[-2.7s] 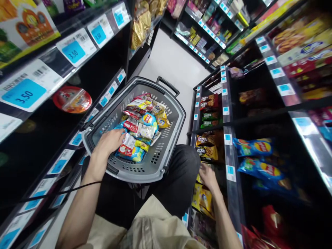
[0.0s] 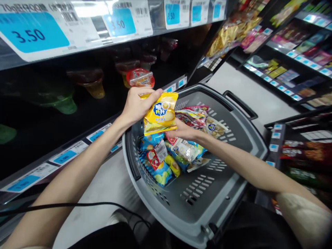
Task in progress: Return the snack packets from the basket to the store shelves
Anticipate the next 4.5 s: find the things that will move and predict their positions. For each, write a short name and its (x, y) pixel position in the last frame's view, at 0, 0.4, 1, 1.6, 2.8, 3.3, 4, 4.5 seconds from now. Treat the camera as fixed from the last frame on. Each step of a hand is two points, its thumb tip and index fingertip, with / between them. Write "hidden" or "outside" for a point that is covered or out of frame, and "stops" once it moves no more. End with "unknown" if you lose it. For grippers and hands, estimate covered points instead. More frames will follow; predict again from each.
yellow snack packet with blue logo: (160, 113) (161, 120) (170, 115) (173, 114) (171, 116) (172, 115) (177, 111) (168, 105)
left hand: (166, 88)/(155, 104) (170, 98)/(161, 109) (167, 95)/(163, 97) (164, 101)/(163, 98) (166, 97)/(160, 96) (164, 97)/(162, 96) (168, 131)/(182, 106) (170, 117)/(176, 92)
right hand: (164, 138)/(153, 129) (174, 103)/(160, 114) (183, 98)/(174, 113) (188, 96)/(180, 111) (186, 97)/(181, 113) (188, 97)/(183, 113) (195, 92)/(177, 102) (180, 100)/(178, 100)

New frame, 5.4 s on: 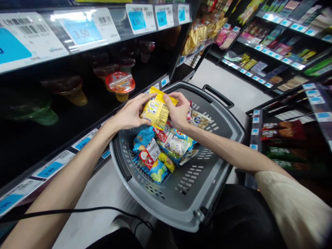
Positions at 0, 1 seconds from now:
yellow snack packet with blue logo: (158, 109) (156, 100)
left hand: (156, 125)/(159, 95) (156, 120)/(154, 83)
right hand: (165, 94)/(167, 96) (149, 124)/(155, 94)

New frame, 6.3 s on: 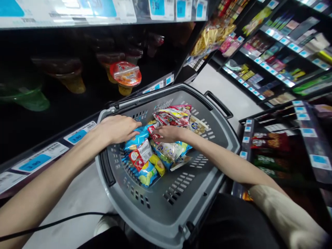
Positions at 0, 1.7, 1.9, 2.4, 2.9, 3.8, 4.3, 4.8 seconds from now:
yellow QQ gummy candy packet: (174, 113) (169, 110) (171, 108) (158, 119) (157, 121) stops
left hand: (137, 133)/(138, 129) (136, 133)/(137, 129) (138, 130)/(142, 125) (141, 126)/(141, 130) (139, 124)/(139, 131) (140, 132)/(137, 136) (143, 136)/(139, 138) (143, 135)/(139, 136)

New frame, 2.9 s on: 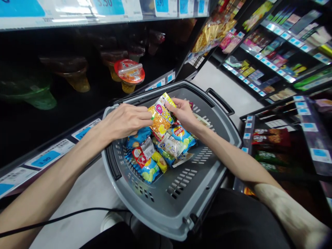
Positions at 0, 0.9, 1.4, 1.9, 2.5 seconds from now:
left hand: (143, 121)/(144, 127) (145, 128)/(142, 132) (148, 132)/(144, 134) stops
right hand: (164, 103)/(163, 106) (163, 100)/(161, 104) (161, 104)/(161, 103) (161, 105)/(160, 102) (157, 110)/(155, 106)

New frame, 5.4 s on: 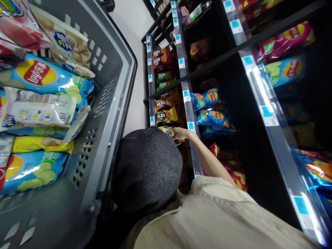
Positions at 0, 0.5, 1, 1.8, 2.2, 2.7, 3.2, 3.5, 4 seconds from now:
yellow QQ gummy candy packet: (168, 133) (160, 115) hidden hidden hidden hidden hidden hidden hidden
right hand: (173, 138)/(172, 137) (167, 116)/(163, 114) unknown

